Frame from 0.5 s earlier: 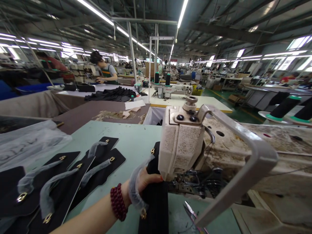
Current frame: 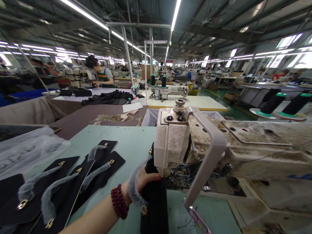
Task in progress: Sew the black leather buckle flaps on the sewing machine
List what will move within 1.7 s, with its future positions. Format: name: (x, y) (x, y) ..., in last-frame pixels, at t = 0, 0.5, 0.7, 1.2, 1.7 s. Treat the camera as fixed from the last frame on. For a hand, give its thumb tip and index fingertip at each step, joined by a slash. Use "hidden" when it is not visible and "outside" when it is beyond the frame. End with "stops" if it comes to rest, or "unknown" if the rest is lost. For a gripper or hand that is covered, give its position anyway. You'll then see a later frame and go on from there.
black leather flap with gold buckles and wrapped handle: (155, 190) (162, 200) (161, 199) (161, 196) (160, 190)
left hand: (164, 174)/(168, 167) (162, 184)/(165, 183) (164, 188)/(164, 181) (164, 184)/(167, 182) (165, 179)/(166, 175)

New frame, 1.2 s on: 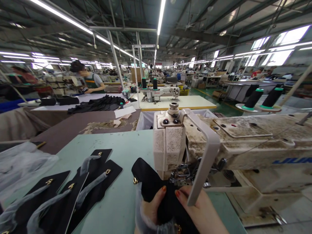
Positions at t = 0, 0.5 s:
black leather flap with gold buckles and wrapped handle: (163, 200) (162, 194)
left hand: (165, 187)/(167, 185) (166, 182)/(166, 177)

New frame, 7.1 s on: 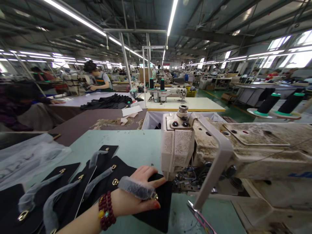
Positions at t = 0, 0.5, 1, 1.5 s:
black leather flap with gold buckles and wrapped handle: (140, 192) (139, 196) (132, 207) (133, 202)
left hand: (161, 206)/(167, 181) (162, 205)/(166, 181) (165, 212)/(168, 184) (166, 209)/(168, 181)

